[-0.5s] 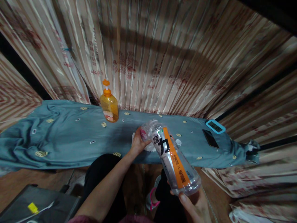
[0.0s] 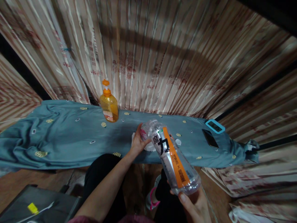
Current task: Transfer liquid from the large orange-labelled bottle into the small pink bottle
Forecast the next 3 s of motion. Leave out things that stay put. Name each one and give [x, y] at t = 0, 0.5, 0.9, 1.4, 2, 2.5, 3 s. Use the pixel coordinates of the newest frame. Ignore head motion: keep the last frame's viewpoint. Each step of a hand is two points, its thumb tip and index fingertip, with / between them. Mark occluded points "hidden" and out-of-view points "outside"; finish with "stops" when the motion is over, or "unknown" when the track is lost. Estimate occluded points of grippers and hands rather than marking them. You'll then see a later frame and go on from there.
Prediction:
left hand: [152, 139]/[144, 125] [151, 138]/[140, 123] [150, 137]/[144, 123] [149, 137]/[145, 125] [141, 131]/[145, 125] stops

